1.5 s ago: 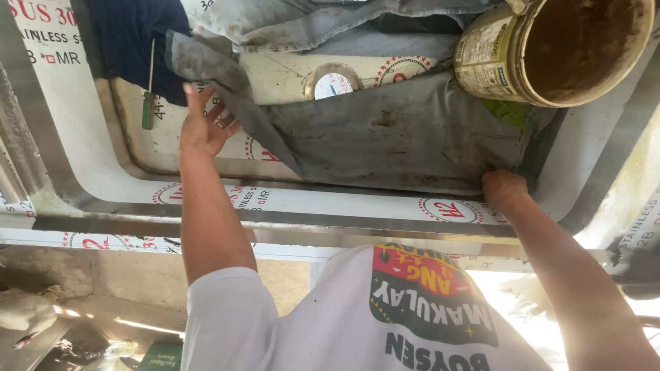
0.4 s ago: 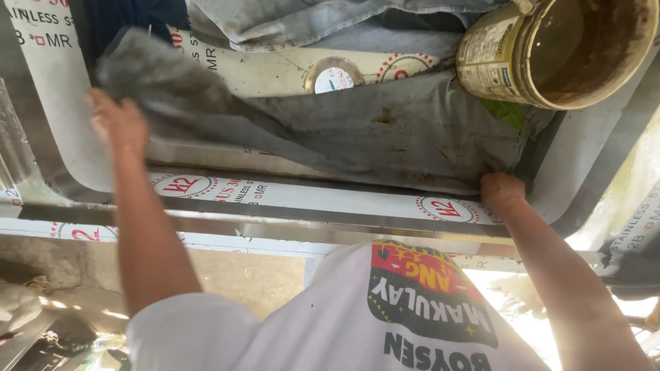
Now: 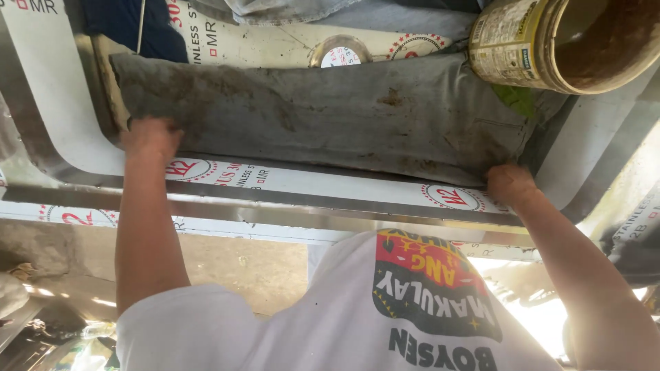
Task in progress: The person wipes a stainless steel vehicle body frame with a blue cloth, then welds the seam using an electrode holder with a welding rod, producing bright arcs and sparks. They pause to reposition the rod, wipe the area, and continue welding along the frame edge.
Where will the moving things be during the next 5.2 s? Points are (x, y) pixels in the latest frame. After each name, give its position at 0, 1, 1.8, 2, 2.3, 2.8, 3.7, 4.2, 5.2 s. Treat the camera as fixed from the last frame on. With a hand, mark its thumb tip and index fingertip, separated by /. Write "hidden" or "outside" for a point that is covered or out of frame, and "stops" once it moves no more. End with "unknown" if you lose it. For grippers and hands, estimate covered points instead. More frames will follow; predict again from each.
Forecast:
gray stained cloth: (330, 115) (339, 125) (472, 189) stops
blue terry cloth: hidden outside outside outside outside outside (554, 236) (552, 243) (462, 231)
black electrode holder with rod: hidden hidden hidden hidden outside outside outside outside (596, 244)
left hand: (181, 132)/(173, 126) (379, 174)/(369, 176) (336, 147)/(318, 149) (342, 149)/(330, 153) (364, 171)/(357, 169) (430, 187)/(423, 181) (489, 243)/(472, 214) (540, 259)/(543, 224) (578, 285)/(563, 264)
right hand: (495, 186)/(491, 185) (422, 175)/(419, 174) (558, 119)/(548, 126) (588, 125)/(585, 122) outside unknown

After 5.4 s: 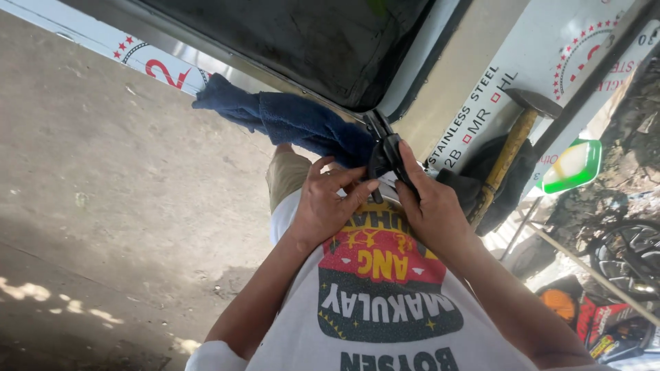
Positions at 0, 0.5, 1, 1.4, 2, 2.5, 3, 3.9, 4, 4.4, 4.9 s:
blue terry cloth: (287, 116) (287, 116) (287, 116) (287, 116) (287, 116) (287, 116) (287, 116) (284, 116) (274, 107) (254, 89) (290, 95)
black electrode holder with rod: (389, 149) (384, 151) (383, 153) (382, 154) (370, 143) (366, 142) (363, 143) (404, 126) (405, 130) (412, 128) (427, 131)
left hand: (375, 185)/(364, 175) (367, 180)/(365, 180) (366, 182)/(364, 179) (363, 184)/(365, 181) (354, 171)/(355, 163) (349, 168)/(354, 167) (354, 181)/(349, 163) (345, 148)/(350, 127) (340, 132)/(342, 115) (324, 104)/(326, 94) (363, 108)/(364, 100)
right hand: (398, 189)/(405, 140) (395, 190)/(401, 142) (395, 191)/(401, 143) (394, 189)/(400, 143) (384, 181)/(388, 134) (381, 178)/(383, 130) (379, 174)/(380, 126) (406, 164)/(426, 121) (406, 167)/(426, 123) (405, 168)/(430, 125) (411, 171)/(444, 137)

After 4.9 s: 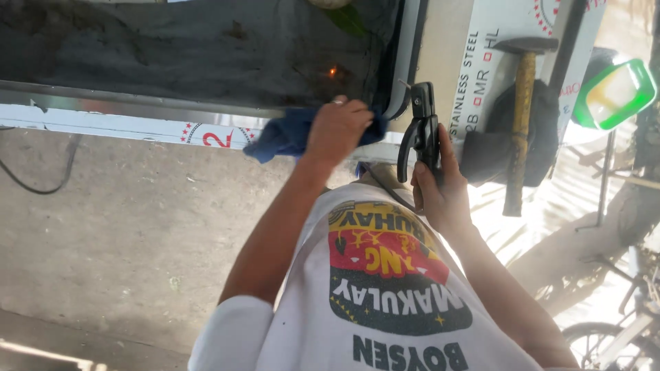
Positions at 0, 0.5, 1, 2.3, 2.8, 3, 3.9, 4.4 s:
blue terry cloth: (297, 132) (291, 126) (282, 123) (264, 138) stops
black electrode holder with rod: (424, 129) (420, 139) (372, 133) (247, 127) (243, 128) (236, 129) (203, 173) (197, 175)
hammer with yellow handle: (524, 95) (524, 95) (524, 95) (395, 115) (373, 137) (365, 134) (472, 53) (461, 46)
left hand: (363, 124)/(363, 117) (361, 123)/(357, 110) (298, 153)/(287, 132) (277, 148)/(267, 152) (274, 147)/(266, 151) (271, 146)/(261, 150) (245, 171)/(218, 165) (238, 180)/(219, 168)
right hand: (420, 169)/(443, 129) (414, 178)/(441, 142) (368, 170)/(390, 127) (400, 114)/(385, 85) (371, 130)/(358, 107) (364, 125)/(350, 100) (460, 42)/(481, 16) (301, 112)/(309, 108)

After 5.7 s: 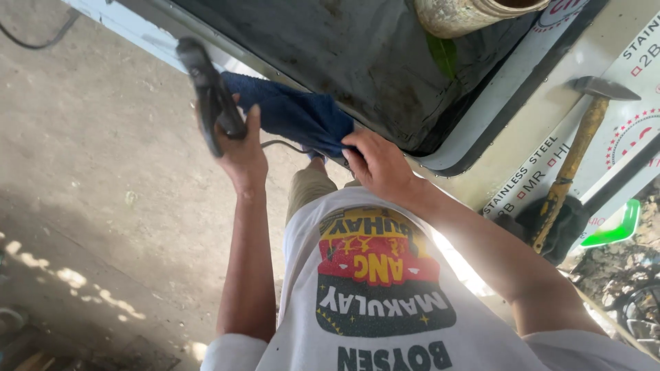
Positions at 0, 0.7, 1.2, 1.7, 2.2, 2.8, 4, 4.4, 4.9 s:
black electrode holder with rod: (212, 93) (234, 68) (406, 127) (423, 108) (414, 129) (399, 136) (398, 134) (385, 128) (398, 140)
left hand: (256, 108)/(212, 95) (267, 100)/(252, 104) (413, 194)/(399, 174) (410, 193)/(405, 186) (378, 164)/(368, 143) (389, 174)/(391, 175) (386, 173)/(388, 171) (374, 165)/(382, 165) (389, 175)/(392, 177)
right hand: (346, 153)/(346, 140) (350, 152)/(352, 128) (395, 150)/(390, 136) (428, 123)/(414, 109) (424, 139)/(422, 153) (409, 144)/(421, 154) (410, 146)/(414, 142) (394, 135)/(402, 144) (408, 147)/(420, 161)

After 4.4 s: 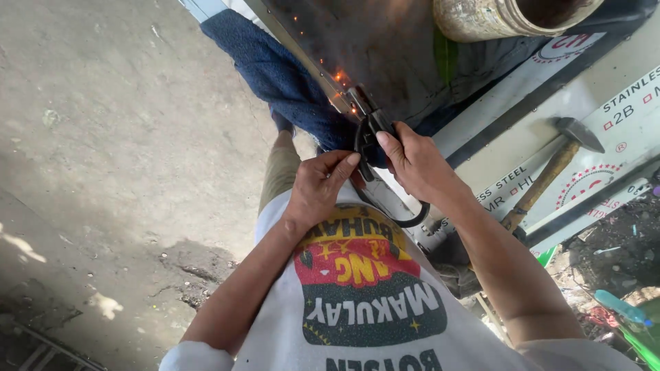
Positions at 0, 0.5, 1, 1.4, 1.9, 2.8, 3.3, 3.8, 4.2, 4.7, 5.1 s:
blue terry cloth: (280, 82) (280, 82) (280, 82) (280, 82) (280, 82) (276, 86) (328, 130) (321, 120) (361, 153) (342, 144) (238, 73)
black electrode holder with rod: (373, 124) (383, 140) (385, 148) (374, 126) (372, 126) (300, 171) (167, 156) (238, 149) (258, 153) (222, 151) (174, 142)
left hand: (356, 161)/(362, 162) (369, 174)/(370, 177) (367, 206)/(361, 174) (357, 160)/(364, 163) (356, 159)/(364, 162) (288, 200)/(303, 217) (169, 186)/(192, 209) (232, 172)/(233, 192) (252, 177)/(248, 196) (219, 172)/(223, 194) (175, 167)/(194, 186)
right hand: (382, 133)/(386, 144) (393, 149)/(400, 165) (394, 150)/(390, 153) (382, 134)/(384, 150) (380, 134)/(382, 149) (326, 148)/(326, 123) (372, 162)/(396, 149) (339, 113)/(351, 123) (371, 140)/(379, 140) (352, 135)/(378, 138) (254, 144)/(262, 99)

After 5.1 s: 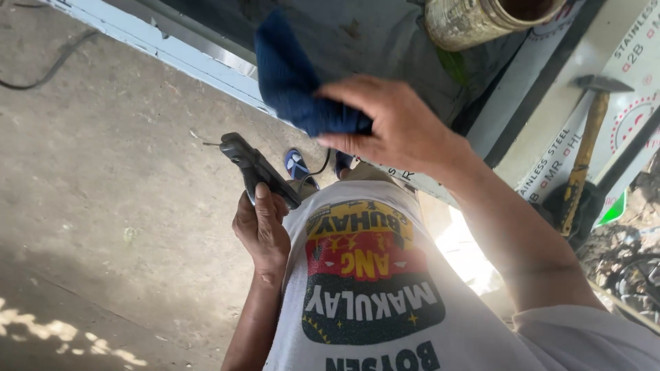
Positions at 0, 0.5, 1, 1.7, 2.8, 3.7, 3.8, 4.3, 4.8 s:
blue terry cloth: (297, 88) (285, 112) (248, 113) (254, 127) (230, 79) (244, 96) stops
black electrode holder with rod: (255, 167) (290, 155) (351, 115) (361, 104) (344, 116) (339, 120) stops
left hand: (261, 187)/(278, 201) (288, 176)/(304, 192) (339, 158)/(333, 159) (255, 128)/(270, 140) (286, 105)/(266, 83) (330, 151)/(339, 145) stops
right hand: (325, 142)/(323, 102) (336, 184)/(334, 127) (371, 142)/(363, 95) (374, 139)/(373, 89) (360, 145)/(356, 102) stops

